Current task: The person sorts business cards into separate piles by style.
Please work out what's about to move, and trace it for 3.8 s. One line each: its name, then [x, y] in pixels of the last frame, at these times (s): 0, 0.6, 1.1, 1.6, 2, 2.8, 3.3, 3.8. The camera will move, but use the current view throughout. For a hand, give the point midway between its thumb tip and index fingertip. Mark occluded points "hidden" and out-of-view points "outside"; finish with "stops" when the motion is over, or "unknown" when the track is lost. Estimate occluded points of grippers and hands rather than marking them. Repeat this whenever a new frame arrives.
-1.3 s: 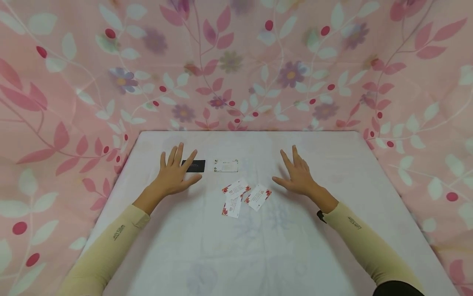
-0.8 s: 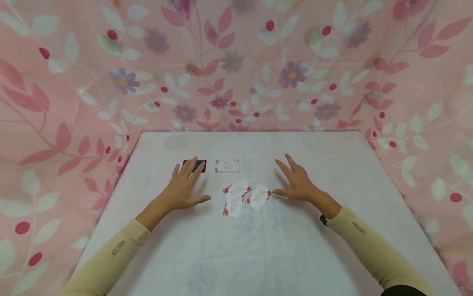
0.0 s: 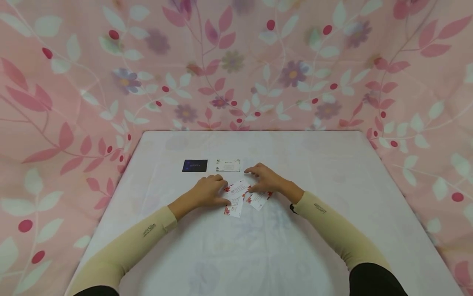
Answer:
white business card with red flowers: [237, 188] [237, 188] [237, 188] [236, 187] [236, 184] [238, 181] [244, 175] [255, 170]
left hand: [227, 196] [228, 196] [228, 193] [228, 191] [227, 189] [229, 184] [236, 176] [247, 173]
right hand: [244, 182] [242, 186] [244, 189] [243, 187] [242, 185] [242, 183] [249, 176] [260, 172]

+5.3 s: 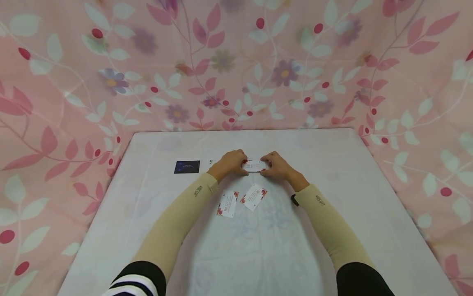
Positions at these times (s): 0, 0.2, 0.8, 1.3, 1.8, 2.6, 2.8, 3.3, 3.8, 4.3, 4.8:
left hand: [246, 169] [246, 169] [246, 169] [246, 168] [246, 169] [239, 166] [239, 179] [248, 200] [250, 208] stops
right hand: [260, 167] [259, 167] [260, 166] [260, 164] [260, 166] [272, 174] [272, 180] [266, 186] [257, 191] [257, 197] [259, 197]

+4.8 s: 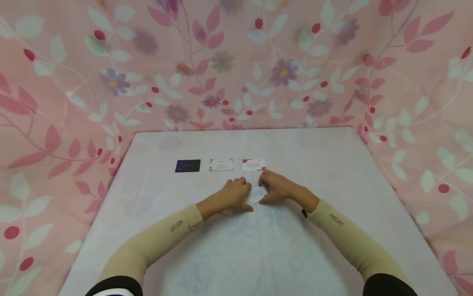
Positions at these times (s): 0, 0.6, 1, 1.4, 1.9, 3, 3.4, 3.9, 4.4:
white business card with red flowers: [256, 194] [257, 193] [256, 190] [254, 181] [255, 166] stops
left hand: [250, 202] [250, 198] [249, 193] [248, 184] [247, 168] stops
right hand: [259, 195] [258, 194] [258, 193] [259, 184] [259, 168] stops

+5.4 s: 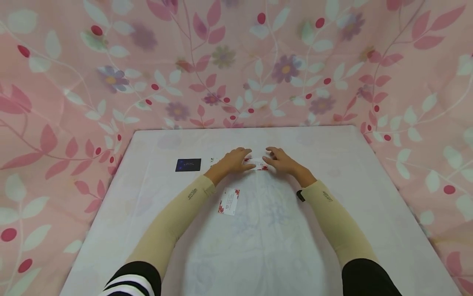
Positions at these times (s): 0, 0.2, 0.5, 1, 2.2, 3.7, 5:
left hand: [252, 159] [250, 156] [232, 155] [179, 157] [189, 186] [223, 209] [220, 200]
right hand: [263, 154] [265, 153] [269, 159] [286, 165] [268, 184] [229, 200] [229, 199]

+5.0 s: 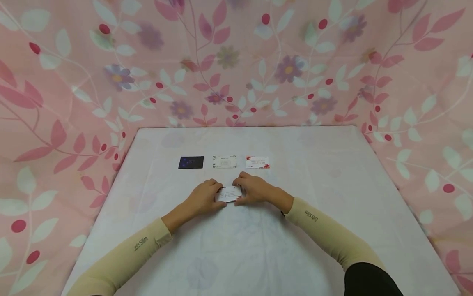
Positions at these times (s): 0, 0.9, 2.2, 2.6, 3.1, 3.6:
white business card with red flowers: [229, 194] [234, 189] [260, 161] stops
left hand: [223, 198] [225, 192] [251, 163] stops
right hand: [232, 197] [238, 192] [264, 162] stops

